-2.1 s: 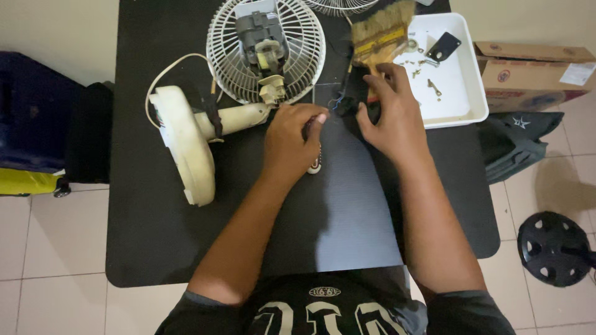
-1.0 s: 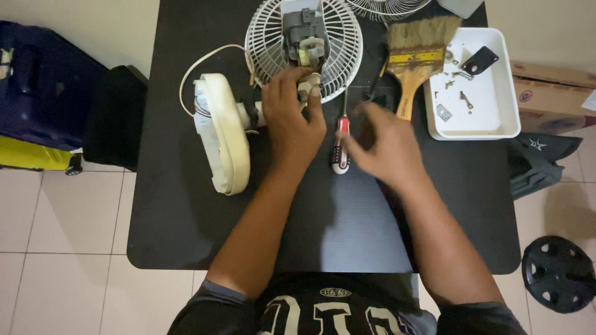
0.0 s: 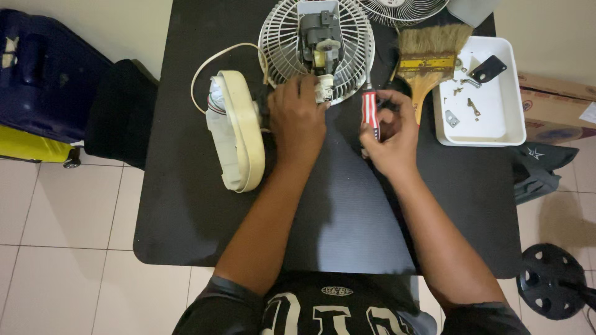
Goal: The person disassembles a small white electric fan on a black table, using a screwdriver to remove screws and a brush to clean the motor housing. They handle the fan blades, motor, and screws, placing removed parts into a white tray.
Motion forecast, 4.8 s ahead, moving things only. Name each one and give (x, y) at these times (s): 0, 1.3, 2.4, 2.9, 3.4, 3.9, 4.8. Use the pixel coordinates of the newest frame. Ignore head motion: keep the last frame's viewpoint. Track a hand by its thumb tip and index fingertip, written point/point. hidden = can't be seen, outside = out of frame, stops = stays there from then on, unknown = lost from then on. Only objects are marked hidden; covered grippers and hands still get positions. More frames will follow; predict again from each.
red and white screwdriver: (370, 114) (369, 121) (362, 123) stops
left hand: (327, 107)/(315, 80) (306, 98)/(306, 75) (318, 94)/(310, 80) (319, 84)/(310, 65) (329, 86)/(322, 67) (333, 91)/(323, 71) (338, 103)/(326, 83)
right hand: (365, 124)/(383, 92) (358, 120)/(376, 105) (357, 40)/(375, 33) (356, 41)/(368, 40) (354, 40)/(356, 28) (355, 47)/(357, 42) (350, 49)/(348, 38)

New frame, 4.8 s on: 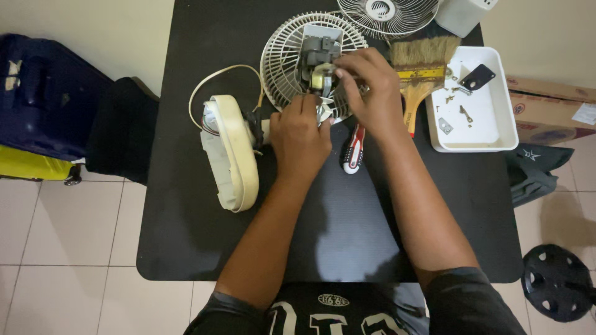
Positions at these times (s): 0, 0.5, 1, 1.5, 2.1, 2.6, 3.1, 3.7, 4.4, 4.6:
left hand: (331, 122)/(319, 104) (333, 112)/(315, 96) (332, 116)/(320, 87) (304, 102)/(298, 80) (306, 104)/(303, 88) (291, 91)/(292, 76) (295, 89)/(296, 79) (296, 92)/(298, 82) (312, 101)/(306, 85) (322, 101)/(321, 89)
right hand: (341, 71)/(339, 61) (342, 72)/(342, 63) (338, 71)/(337, 62) (340, 71)/(339, 61) (334, 78)/(336, 69) (338, 71)/(337, 63) (344, 82)/(328, 56) (337, 77)/(339, 70) (340, 86)/(330, 61) (346, 86)/(340, 63)

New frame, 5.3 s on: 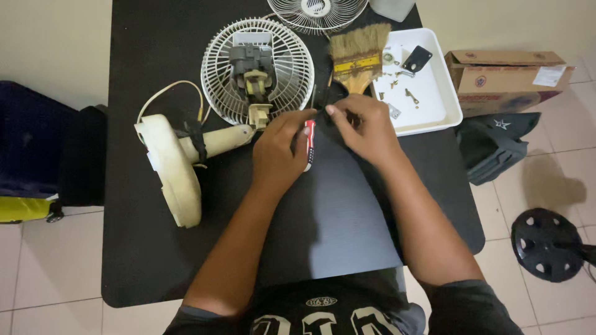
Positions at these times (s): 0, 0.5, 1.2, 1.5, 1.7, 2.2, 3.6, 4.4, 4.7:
white fan head with motor and rear grille: (258, 73) (258, 73) (261, 80) (260, 83) (264, 85) (274, 82) (366, 60) (365, 64) (364, 59)
cream fan base with neck: (173, 167) (173, 167) (173, 167) (173, 167) (173, 167) (173, 167) (206, 195) (260, 189) (278, 185)
left hand: (304, 130)/(311, 111) (266, 108)/(234, 85) (277, 73)/(232, 62) (263, 74)/(229, 64) (275, 68)/(238, 63) (272, 81)/(240, 72) (348, 108)/(306, 54) (353, 124)/(316, 70) (337, 141)/(294, 85)
right hand: (330, 111)/(336, 114) (314, 132)/(314, 127) (314, 141)/(316, 137) (316, 142)/(318, 137) (314, 141)/(317, 137) (324, 135)/(324, 131) (380, 123)/(407, 95) (386, 121)/(404, 91) (391, 121)/(403, 89)

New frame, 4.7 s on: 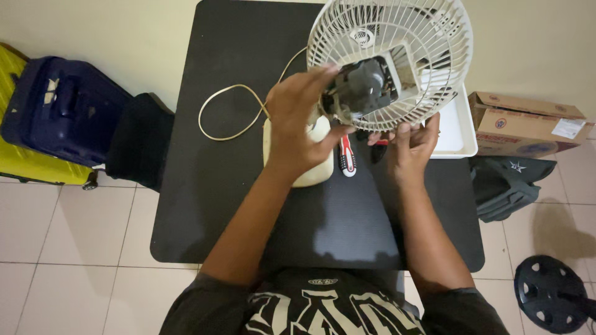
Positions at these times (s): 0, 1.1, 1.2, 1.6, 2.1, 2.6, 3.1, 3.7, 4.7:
white fan head with motor and rear grille: (386, 69) (366, 73) (361, 74) (347, 102) (340, 105) (342, 109) (348, 110) (337, 113) (318, 131)
cream fan base with neck: (300, 156) (218, 125) (215, 125) (218, 125) (219, 108) (226, 106) (230, 102) (221, 102) (206, 90)
left hand: (354, 129)/(326, 74) (256, 110)/(263, 73) (260, 103)/(264, 72) (264, 107)/(270, 76) (266, 94)/(277, 57) (280, 95)/(289, 66) (309, 111)/(313, 79) (331, 104)/(316, 77) (304, 124)/(304, 95)
right hand: (402, 123)/(417, 100) (386, 120)/(400, 100) (383, 118)/(393, 101) (382, 112)/(381, 100) (376, 120)/(365, 126) (384, 134)/(373, 146) (378, 140)/(373, 153) (364, 145)/(364, 158) (364, 155)/(364, 164)

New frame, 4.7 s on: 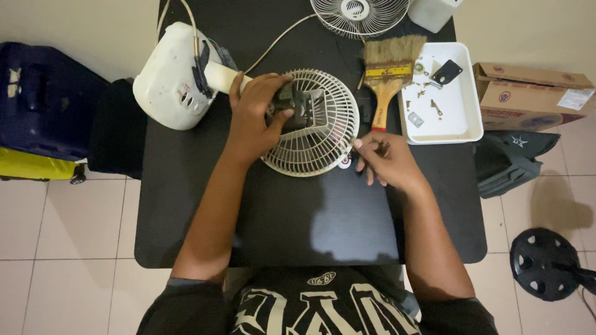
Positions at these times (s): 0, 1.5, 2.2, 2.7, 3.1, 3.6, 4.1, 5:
white fan head with motor and rear grille: (305, 119) (327, 106) (339, 106) (336, 108) (335, 107) (338, 108) (337, 109) (333, 114)
cream fan base with neck: (177, 76) (195, 73) stops
small metal screw: hidden hidden hidden hidden hidden hidden (443, 81) (321, 95)
left hand: (290, 112)/(288, 79) (298, 121)/(278, 89) (300, 127)/(291, 91) (298, 125)/(286, 83) (298, 122)/(285, 86) (296, 121)/(282, 88) (294, 122)/(282, 88) (300, 122)/(290, 85)
right hand: (357, 143)/(357, 152) (384, 125)/(386, 113) (394, 131)/(396, 122) (407, 121)/(381, 128) (439, 99)/(436, 102) (450, 100)/(447, 90) (444, 90)/(447, 81) (330, 96)/(325, 89)

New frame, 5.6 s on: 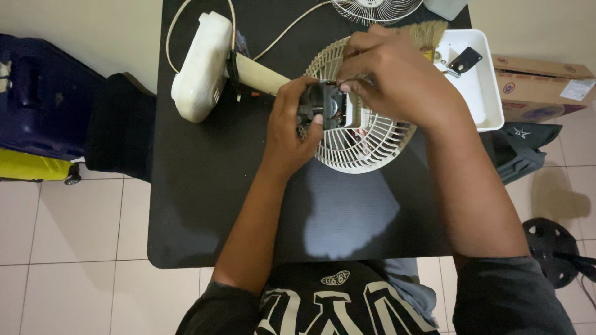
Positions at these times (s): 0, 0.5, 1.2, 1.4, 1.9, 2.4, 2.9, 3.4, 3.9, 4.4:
small metal screw: (340, 84) (354, 89) (442, 95) hidden hidden hidden hidden hidden hidden hidden
small metal screw: hidden hidden hidden hidden (400, 84) (379, 85) (360, 86) (342, 87) stops
right hand: (350, 91)/(344, 82) (361, 99)/(363, 86) (446, 96)/(449, 91) (439, 84)/(437, 77) (408, 89)/(414, 80) (347, 100)/(344, 89) (345, 97)/(345, 87) (351, 96)/(346, 83) (353, 94)/(343, 79) (352, 92)/(344, 78)

